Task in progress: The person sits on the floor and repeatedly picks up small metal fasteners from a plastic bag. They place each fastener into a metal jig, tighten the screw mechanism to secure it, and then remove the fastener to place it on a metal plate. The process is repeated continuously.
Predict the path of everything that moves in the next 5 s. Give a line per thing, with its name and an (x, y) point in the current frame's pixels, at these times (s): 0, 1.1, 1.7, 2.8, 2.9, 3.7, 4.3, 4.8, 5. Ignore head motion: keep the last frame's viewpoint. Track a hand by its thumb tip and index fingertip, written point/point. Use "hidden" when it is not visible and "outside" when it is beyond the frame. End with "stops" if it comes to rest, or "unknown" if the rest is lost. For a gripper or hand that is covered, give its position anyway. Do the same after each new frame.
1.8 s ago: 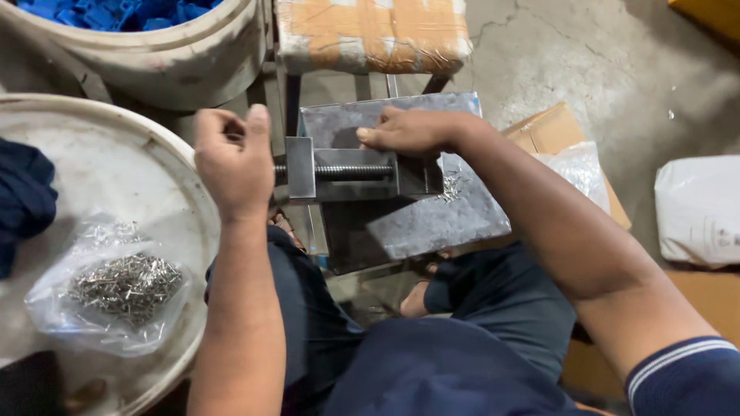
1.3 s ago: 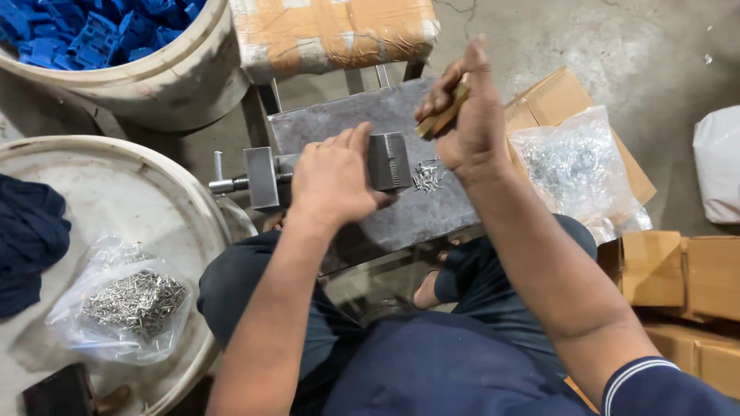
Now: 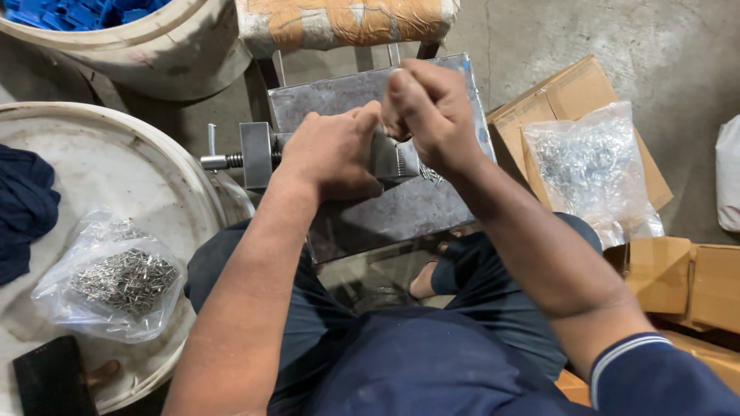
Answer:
brass bar: (399, 125) (398, 147) (406, 137) (408, 106) (436, 91) (375, 93) (376, 94) (389, 91) (389, 91)
left hand: (376, 188)/(370, 128) (367, 182)/(364, 127) (366, 180)/(363, 126) (387, 193)/(370, 127) (403, 190)/(370, 125) (390, 132)/(375, 130) (381, 117)/(364, 77) outside (255, 75)/(233, 70)
right hand: (400, 74)/(399, 113) (409, 120)/(414, 148) (428, 114)/(422, 146) (440, 38)/(420, 89) (465, 14)/(449, 62) (381, 100)/(369, 76) (400, 84)/(380, 64) (361, 184)/(373, 84) (370, 181)/(384, 86)

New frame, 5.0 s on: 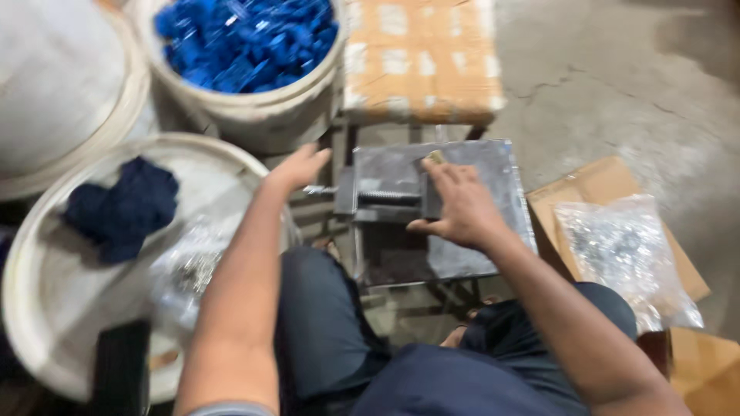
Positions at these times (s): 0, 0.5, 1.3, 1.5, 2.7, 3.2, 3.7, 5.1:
steel screw vise: (391, 196) (391, 196) (391, 196) (391, 196) (372, 190) (380, 191) stops
small bunch of metal pins: (437, 202) (437, 202) (437, 202) (437, 202) (422, 223) (426, 229) (427, 233) (283, 265)
left hand: (332, 145)/(314, 141) (299, 206)/(293, 187) (363, 239)/(363, 229) (404, 246)/(406, 238) (404, 206)/(443, 216) (430, 224)/(442, 223) (424, 220)/(434, 223) (271, 246)/(286, 251)
right hand: (413, 226)/(429, 157) (411, 233)/(429, 165) (431, 244)/(446, 170) (434, 236)/(443, 169) (436, 247)/(433, 189) (453, 254)/(470, 200) (473, 257)/(475, 227) (449, 230)/(467, 228)

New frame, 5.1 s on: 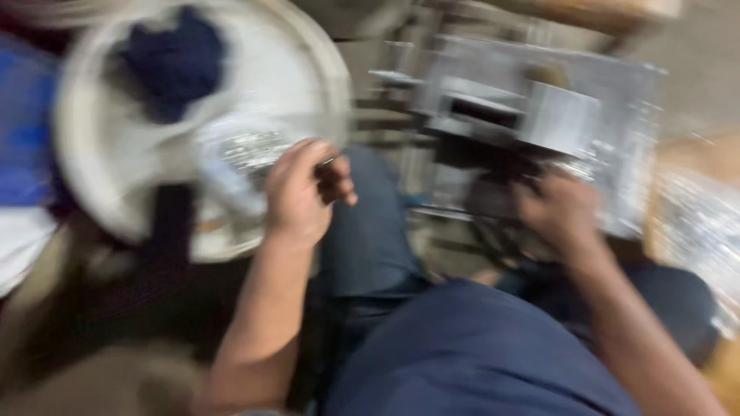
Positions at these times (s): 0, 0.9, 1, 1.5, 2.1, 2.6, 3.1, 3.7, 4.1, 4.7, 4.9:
steel screw vise: (503, 110) (503, 110) (503, 110) (503, 110) (503, 110) (510, 133) (511, 132) (490, 129) (488, 131) (560, 147) (560, 147)
gray metal plate: (538, 139) (538, 139) (538, 139) (538, 139) (538, 139) (559, 159) (534, 168) (521, 155) (533, 146) (572, 156) (572, 156)
left hand: (312, 141)/(328, 153) (208, 115)/(212, 135) (202, 111)/(208, 130) (171, 135)/(205, 136) (326, 163)/(271, 107) (539, 197)/(518, 139) (547, 191)/(510, 150) (532, 190)/(495, 152) (537, 191)/(507, 149) (463, 111)/(425, 83) (372, 88)/(373, 88)
right hand: (513, 182)/(534, 186) (517, 169)/(536, 173) (522, 171)/(538, 174) (289, 156)/(290, 143) (517, 228)/(520, 216) (617, 242)/(645, 226) (600, 241)/(601, 219) (595, 241)/(592, 226) (611, 229)/(619, 210) (620, 239)/(656, 222) (606, 203)/(614, 188)

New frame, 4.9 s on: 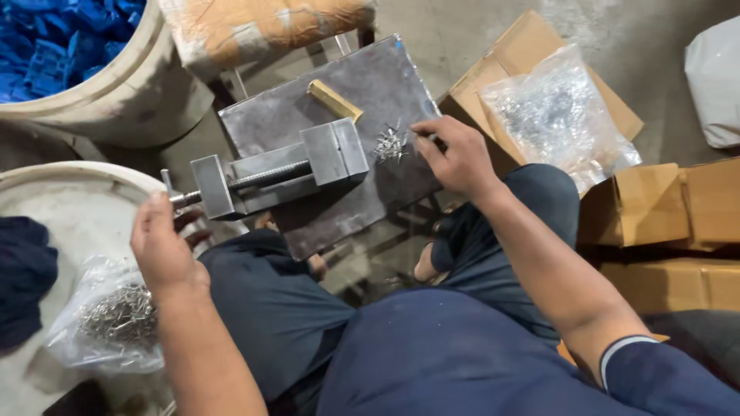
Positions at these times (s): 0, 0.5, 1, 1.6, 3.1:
steel screw vise: (275, 176) (263, 168) (263, 172) (272, 172) (288, 157)
left hand: (153, 190)/(161, 184) (147, 199)/(159, 198) (184, 216)/(160, 203) (183, 210)/(154, 192) (161, 193)/(174, 192)
right hand: (424, 136)/(422, 121) (410, 132)/(409, 120) (404, 126)/(408, 122) (414, 129)/(418, 126) (420, 159)/(420, 153)

